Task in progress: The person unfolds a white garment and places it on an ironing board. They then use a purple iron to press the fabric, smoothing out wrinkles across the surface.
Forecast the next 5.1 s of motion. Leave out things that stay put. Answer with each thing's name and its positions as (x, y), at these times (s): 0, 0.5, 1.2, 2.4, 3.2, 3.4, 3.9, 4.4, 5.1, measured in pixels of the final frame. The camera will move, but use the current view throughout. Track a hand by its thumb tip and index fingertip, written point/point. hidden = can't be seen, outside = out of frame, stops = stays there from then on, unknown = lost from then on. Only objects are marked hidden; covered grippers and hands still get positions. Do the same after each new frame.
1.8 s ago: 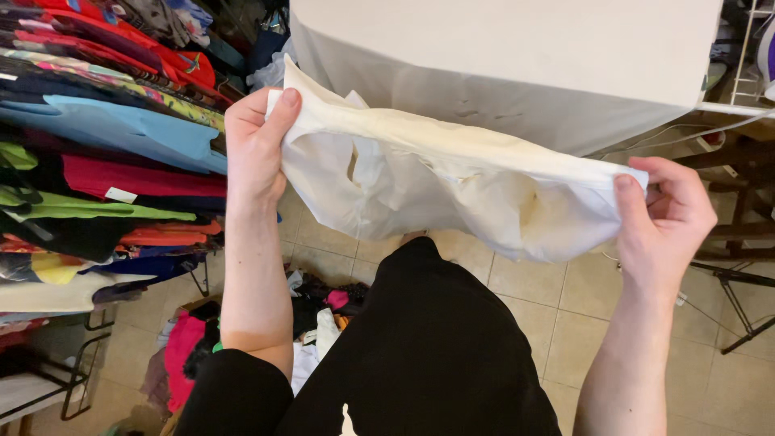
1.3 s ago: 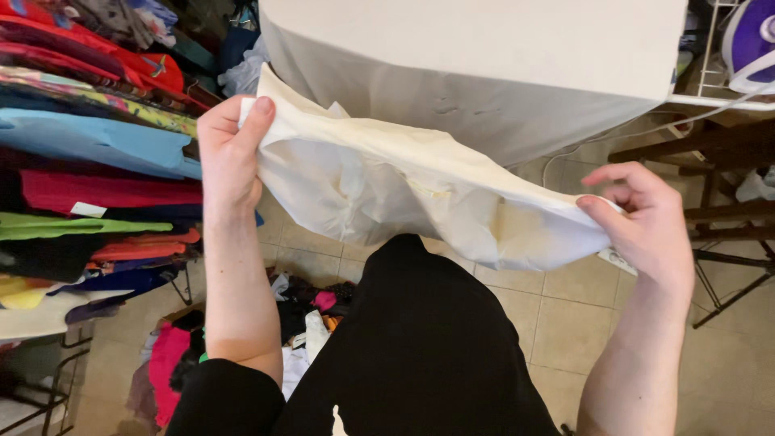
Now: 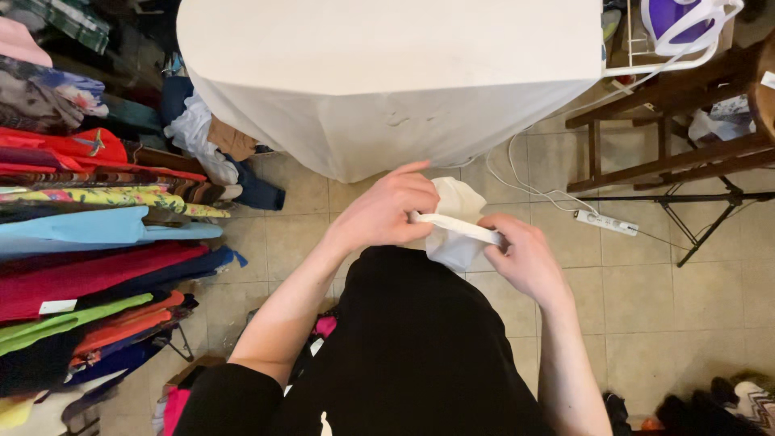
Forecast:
white collared shirt: (455, 225) (466, 209) (433, 172) (403, 85) (412, 58) (401, 42) (399, 59) (398, 62) (390, 41)
left hand: (431, 225)/(419, 224) (389, 209)/(363, 223) (263, 167)/(232, 186) outside/(191, 9) outside outside (240, 39)/(243, 49) (251, 14)/(248, 29) (247, 15)/(236, 27)
right hand: (492, 249)/(478, 229) (574, 230)/(567, 212) (616, 161)/(596, 130) outside outside outside (551, 9)/(553, 20) (547, 1)/(551, 10) (467, 34)/(471, 27)

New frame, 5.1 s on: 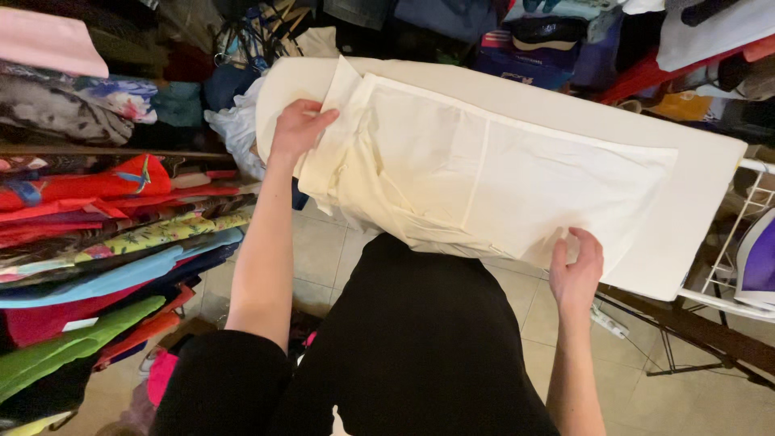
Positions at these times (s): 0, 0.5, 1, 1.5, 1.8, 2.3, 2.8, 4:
white collared shirt: (478, 170) (477, 175) (477, 186) (478, 184) (476, 188) (469, 188) (467, 184) (480, 187)
left hand: (338, 112)/(321, 108) (313, 198)/(303, 197) (282, 164)/(274, 165) (344, 101)/(327, 109) (320, 87)/(310, 94) (304, 88)/(296, 96) (323, 78)/(315, 86) (340, 75)/(334, 80)
right hand: (564, 240)/(571, 228) (537, 249)/(545, 231) (493, 268)/(487, 270) (437, 243)/(436, 246) (439, 256)/(438, 267) (438, 261)/(438, 276) (625, 210)/(622, 209) (675, 174)/(675, 171)

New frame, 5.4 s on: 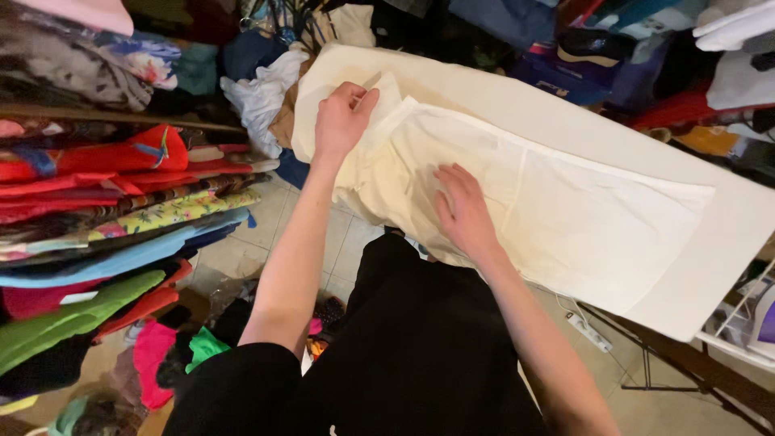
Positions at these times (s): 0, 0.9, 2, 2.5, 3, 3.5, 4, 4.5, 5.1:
white collared shirt: (509, 203) (503, 206) (503, 206) (503, 206) (520, 213) stops
purple and white iron: (764, 321) (764, 321) outside (730, 362) (634, 287) (636, 269) (642, 265) (667, 258) (679, 249)
left hand: (376, 93)/(365, 97) (346, 108)/(338, 107) (401, 179)/(410, 174) (689, 192)/(685, 184) (702, 186)/(702, 185) (710, 181)/(702, 179) (710, 184)/(702, 180) (708, 177)/(702, 177) (706, 175)/(723, 164)
right hand: (438, 196)/(435, 173) (710, 296)/(721, 295) outside outside (693, 299)/(699, 275) (694, 278)/(704, 256) (703, 267)/(711, 245) (734, 259)/(737, 250) (744, 251)/(749, 234)

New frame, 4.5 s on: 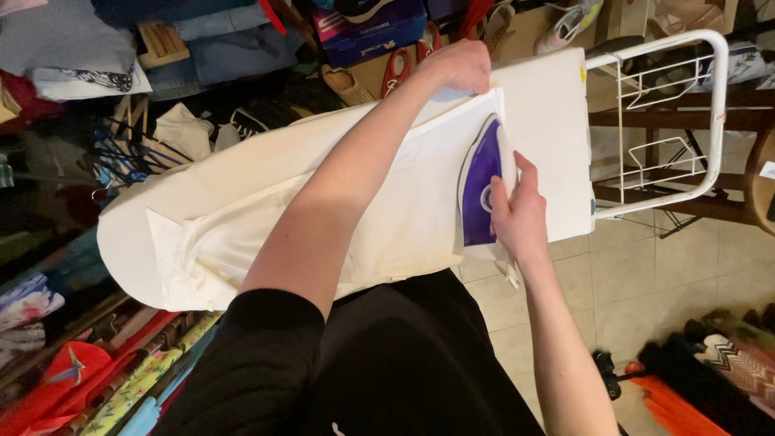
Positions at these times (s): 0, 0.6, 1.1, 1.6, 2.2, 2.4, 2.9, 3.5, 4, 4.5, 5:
white collared shirt: (369, 220) (361, 223) (331, 230) stops
purple and white iron: (487, 188) (488, 175) (490, 168) (484, 169) (483, 166) (468, 188) (484, 170) (443, 224) (418, 235) (426, 212) (449, 197)
left hand: (472, 88)/(469, 91) (469, 87)/(462, 77) (376, 144)/(368, 135) (343, 150)/(342, 153) stops
right hand: (499, 182)/(513, 158) (499, 170)/(510, 138) (501, 159)/(517, 132) (494, 156)/(506, 126) (495, 152)/(508, 122) (470, 179)/(475, 142) (494, 149)/(509, 122) (448, 213)/(461, 180) (418, 230)/(419, 193) (435, 203)/(449, 170) (461, 182)/(477, 153)

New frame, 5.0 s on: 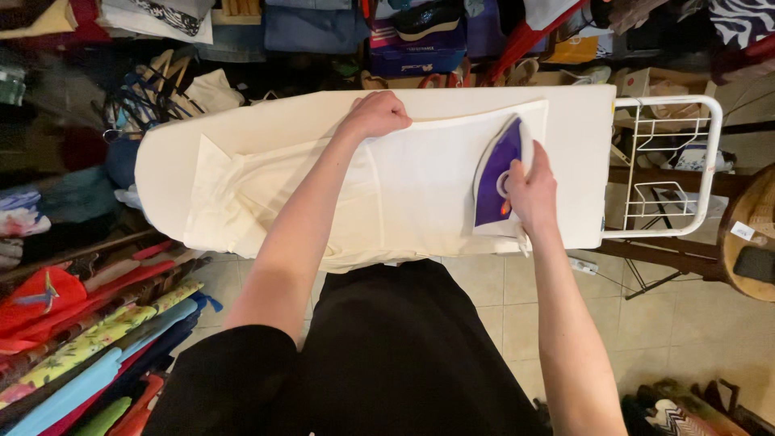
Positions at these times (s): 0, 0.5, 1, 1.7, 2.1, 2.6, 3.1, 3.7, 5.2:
purple and white iron: (503, 177) (470, 196) (484, 183) (505, 138) (500, 139) (487, 156) (512, 146) (506, 147) (477, 186)
left hand: (409, 125)/(407, 127) (409, 128)/(407, 129) (408, 126)/(405, 129) (407, 127)/(404, 131) (397, 123)/(394, 132) (472, 103)/(464, 107) (517, 102)/(520, 98) (508, 81)/(509, 83) (364, 133)/(351, 124)
right hand: (519, 164)/(532, 144) (456, 183)/(484, 196) (475, 183)/(498, 183) (494, 148)/(524, 139) (485, 152)/(521, 139) (468, 177)/(506, 167) (482, 164)/(520, 155) (483, 168)/(518, 156) (467, 190)/(499, 180)

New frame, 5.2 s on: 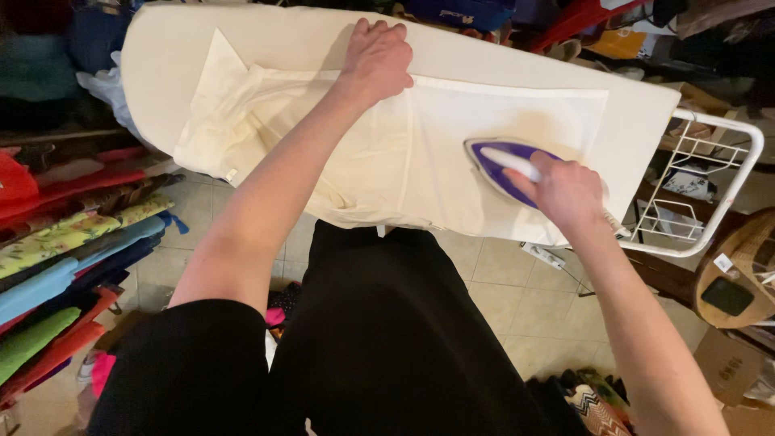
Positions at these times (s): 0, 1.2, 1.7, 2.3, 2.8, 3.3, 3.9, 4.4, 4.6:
purple and white iron: (518, 172) (516, 210) (524, 219) (539, 201) (560, 186) (572, 173) (566, 183) (605, 203) (598, 208)
left hand: (409, 81)/(396, 67) (378, 224)/(375, 217) (372, 221)/(368, 224) (374, 225)/(371, 223) (366, 220)/(365, 219) (367, 216)/(366, 217) (399, 104)/(402, 86) (381, 85)/(369, 77) (383, 79)/(373, 72)
right hand: (508, 174)/(542, 171) (513, 204)/(540, 216) (524, 213)/(542, 192) (557, 189)/(568, 160) (593, 168)/(609, 145) (610, 154)/(626, 137) (586, 166)/(596, 139) (617, 198)/(623, 171) (609, 204)/(605, 176)

